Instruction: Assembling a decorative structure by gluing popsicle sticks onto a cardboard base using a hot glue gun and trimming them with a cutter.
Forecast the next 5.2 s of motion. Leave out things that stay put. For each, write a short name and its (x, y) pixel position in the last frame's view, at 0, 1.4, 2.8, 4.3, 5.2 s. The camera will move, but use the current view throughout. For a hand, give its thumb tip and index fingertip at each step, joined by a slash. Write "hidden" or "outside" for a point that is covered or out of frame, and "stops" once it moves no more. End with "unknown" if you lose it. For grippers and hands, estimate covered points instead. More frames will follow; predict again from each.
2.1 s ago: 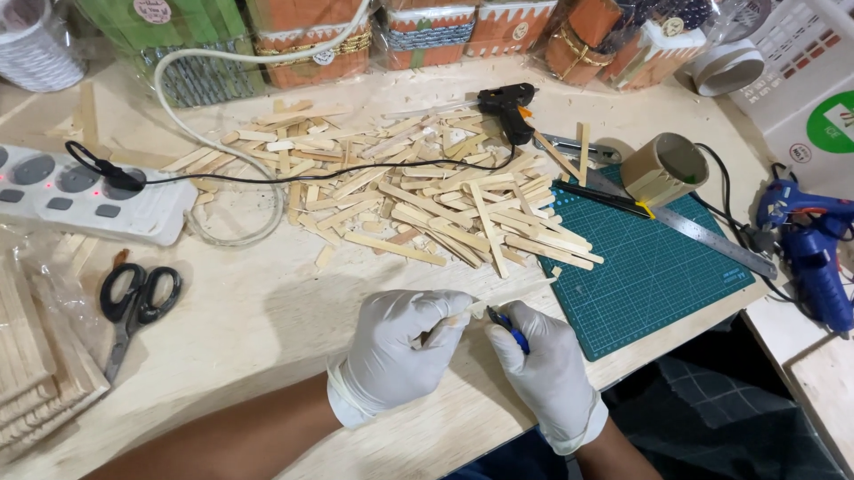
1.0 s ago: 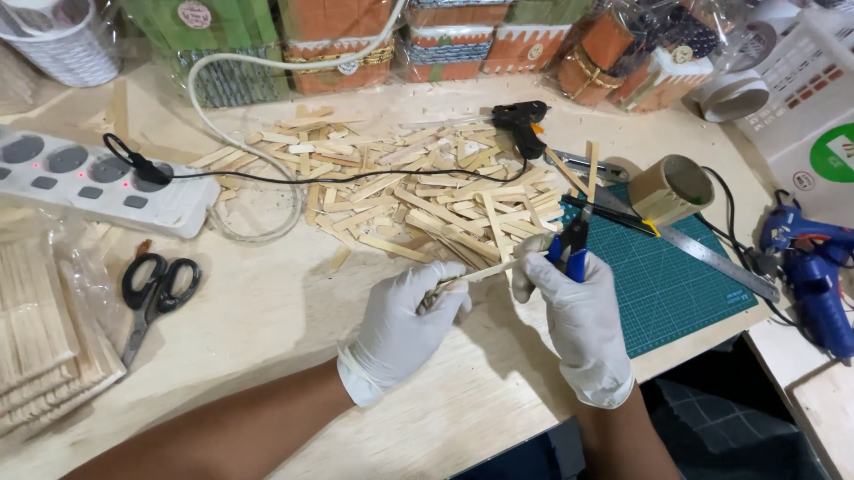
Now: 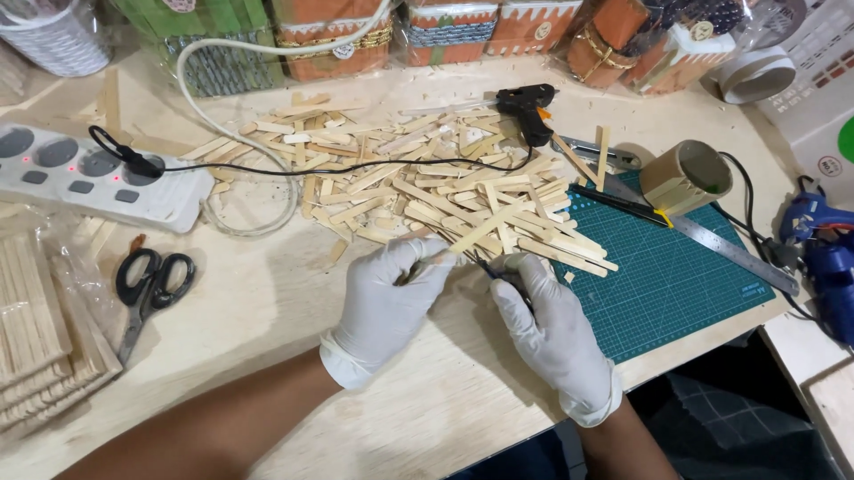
blue-handled cutting pliers: (504, 280) (508, 291) (511, 299) (511, 282) (525, 198)
pointed popsicle stick: (474, 236) (475, 239) (483, 260) (449, 223) (467, 231)
left hand: (445, 255)/(444, 248) (446, 266)/(447, 252) (460, 276)/(458, 261) (428, 245)/(440, 258) (452, 258)/(464, 252)
right hand: (498, 283)/(495, 270) (485, 299)/(511, 289) (481, 292)/(485, 291) (495, 289)/(500, 264) (486, 208)/(495, 196)

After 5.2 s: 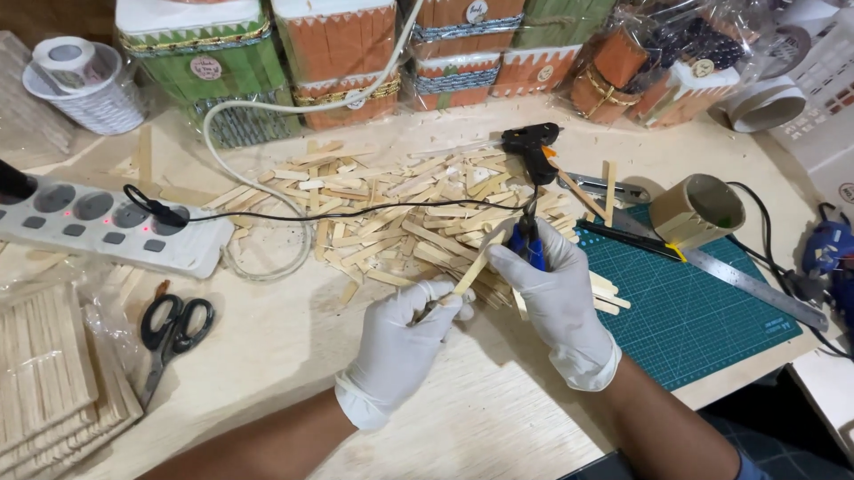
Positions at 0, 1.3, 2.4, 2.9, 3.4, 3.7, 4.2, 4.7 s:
blue-handled cutting pliers: (527, 240) (541, 236) (528, 275) (527, 242) (554, 216) (496, 259) (543, 241) (531, 323)
pointed popsicle stick: (471, 273) (476, 289) (470, 290) (475, 287) (465, 293) (462, 295) (472, 270) (437, 293)
left hand: (457, 300)/(469, 293) (456, 296)/(483, 310) (462, 310)/(476, 338) (462, 309)/(475, 304) (462, 308)/(473, 309) (462, 308)/(463, 299) (472, 307)/(460, 262) (438, 285)/(452, 292)
right hand: (489, 250)/(497, 238) (505, 245)/(505, 247) (485, 273)/(493, 263) (488, 260)/(493, 254) (519, 226)/(521, 233) (466, 282)/(479, 272) (489, 253)/(506, 242) (492, 342)/(497, 316)

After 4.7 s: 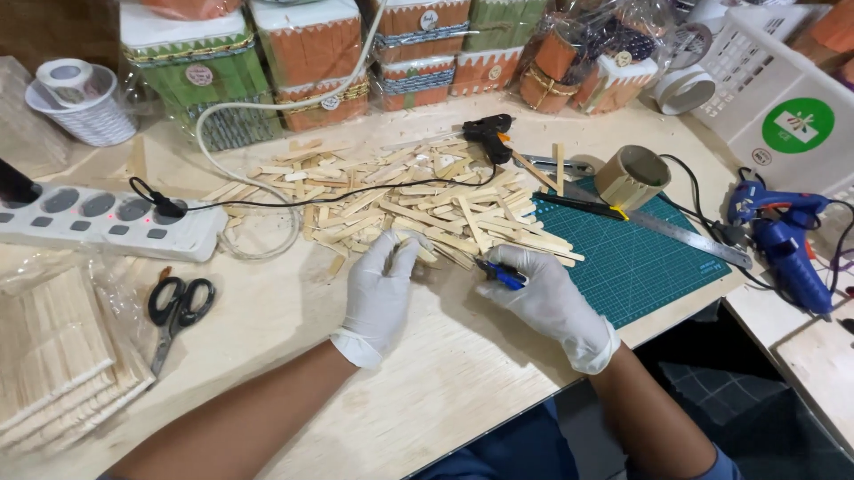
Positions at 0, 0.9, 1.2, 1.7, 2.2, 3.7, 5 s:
blue-handled cutting pliers: (502, 273) (521, 261) (533, 284) (531, 291) stops
black hot glue gun: (488, 133) (488, 133) (488, 133) (488, 133) (492, 128) (468, 116) (464, 126)
pointed popsicle stick: (418, 248) (418, 254) (409, 243) (461, 222) (494, 128) (407, 125) (409, 123)
left hand: (418, 241)/(431, 246) (418, 249)/(430, 259) (416, 254)/(431, 252) (463, 236)/(474, 229) (493, 156)/(494, 146) (413, 140)/(407, 134) (415, 142)/(405, 132)
right hand: (470, 291)/(471, 269) (500, 279)/(511, 259) (528, 277)/(546, 253) (542, 204)/(550, 195) (482, 146)/(505, 142) (451, 135)/(462, 167) (449, 143)/(460, 165)

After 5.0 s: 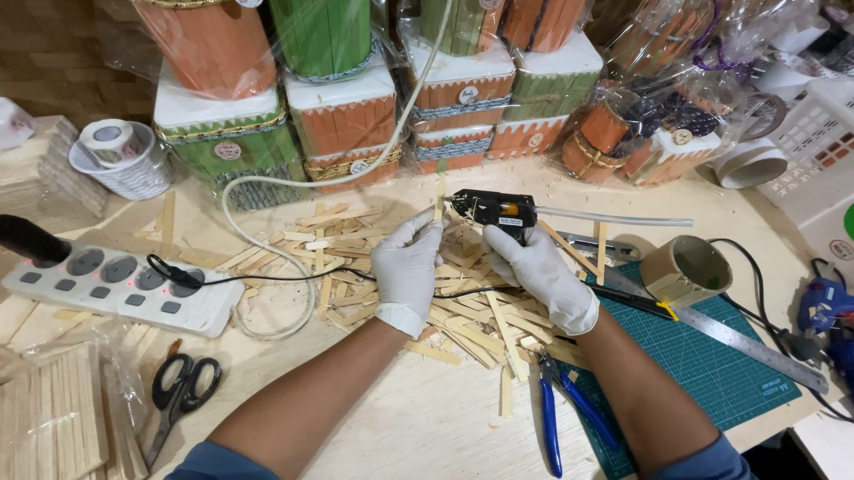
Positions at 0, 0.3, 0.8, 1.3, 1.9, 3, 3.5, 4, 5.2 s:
black hot glue gun: (498, 212) (496, 212) (495, 214) (486, 220) (531, 185) (519, 211) stops
cardboard ring with glued sticks: (685, 271) (685, 271) (685, 271) (685, 271) (685, 271) (685, 271) (685, 271) (702, 278) (537, 426)
pointed popsicle stick: (439, 204) (439, 205) (439, 203) (437, 203) (437, 203) (527, 249) (791, 396) (808, 472) (544, 433)
left hand: (443, 225)/(435, 211) (442, 225)/(433, 212) (442, 226)/(432, 212) (442, 224)/(434, 212) (444, 227)/(441, 214) (509, 280)/(507, 267) (693, 365)/(685, 357) (670, 279)/(668, 292) (536, 469)/(516, 455)
right hand: (480, 230)/(490, 254) (480, 233)/(493, 258) (477, 230)/(494, 253) (472, 231)/(490, 244) (518, 203)/(502, 211) (531, 261)/(518, 253) (778, 402)/(758, 379) outside/(785, 458) (569, 446)/(576, 432)

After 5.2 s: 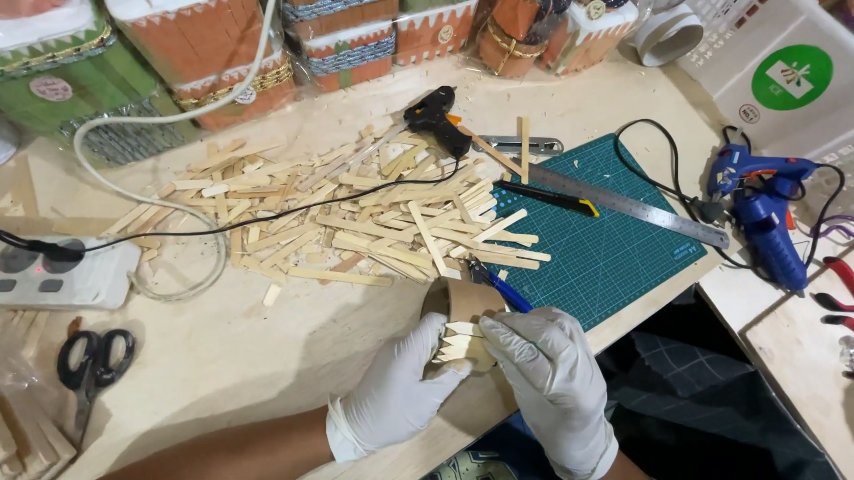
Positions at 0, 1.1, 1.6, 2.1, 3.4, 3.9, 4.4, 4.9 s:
cardboard ring with glued sticks: (463, 324) (459, 321) (451, 315) (450, 300) (449, 312) (451, 316) (448, 309) (412, 279)
pointed popsicle stick: (464, 328) (450, 327) (446, 323) (448, 315) (450, 310) (452, 330) (447, 319) (425, 290)
left hand: (466, 362)/(448, 353) (446, 331)/(466, 321) (444, 327)/(455, 324) (441, 324)/(447, 281) (446, 321)/(462, 290) (450, 339)/(462, 313) (439, 323)/(451, 308) (418, 319)/(416, 286)
right hand: (491, 335)/(490, 320) (486, 338)/(475, 321) (492, 334)/(483, 318) (498, 318)/(485, 328) (486, 323)/(481, 327) (478, 336)/(493, 359) (497, 331)/(474, 360) (546, 321)/(547, 310)

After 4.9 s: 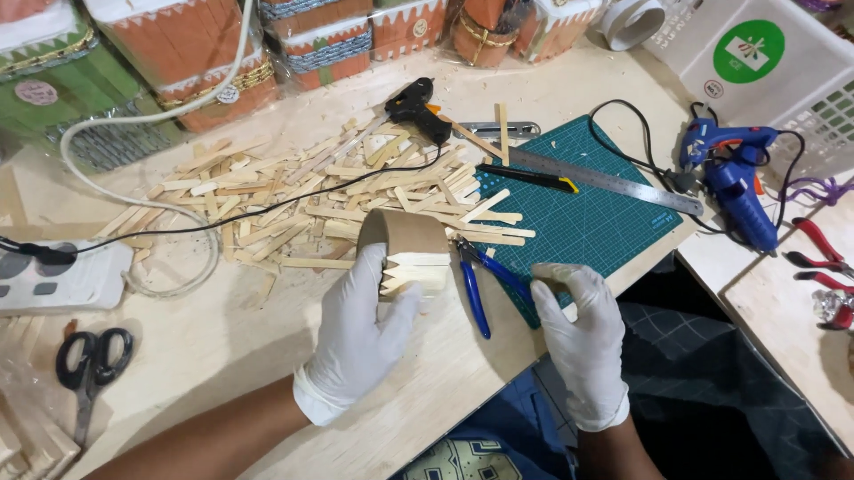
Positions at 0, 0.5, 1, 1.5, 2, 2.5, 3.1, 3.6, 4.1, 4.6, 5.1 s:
black hot glue gun: (415, 107) (415, 107) (415, 107) (415, 107) (415, 107) (415, 107) (415, 107) (415, 107) (411, 99) (443, 46) (397, 85)
cardboard ring with glued sticks: (404, 253) (419, 335) (380, 399) (364, 390) (383, 347) (427, 310) stops
short popsicle stick piece: hidden (433, 281) (433, 281) (433, 281) (451, 281) (440, 145) (394, 134) (350, 122) (355, 116) (309, 97) (314, 112)
left hand: (412, 287)/(407, 256) (442, 399)/(436, 366) (404, 400)/(408, 399) (373, 415)/(373, 419) (387, 384)/(392, 393) (447, 372)/(430, 315) (368, 137)/(367, 131) (332, 132)/(335, 136) (338, 130)/(341, 136) (296, 120)/(303, 129) (309, 123)/(308, 132)
right hand: (535, 286)/(534, 276) (533, 300)/(539, 292) (529, 301)/(539, 287) (439, 305)/(460, 293) (470, 287)/(473, 286) (461, 141)/(452, 141) (416, 135)/(417, 117) (457, 103)/(458, 96) (409, 122)/(435, 110) (443, 70)/(431, 69) (388, 105)/(407, 135)

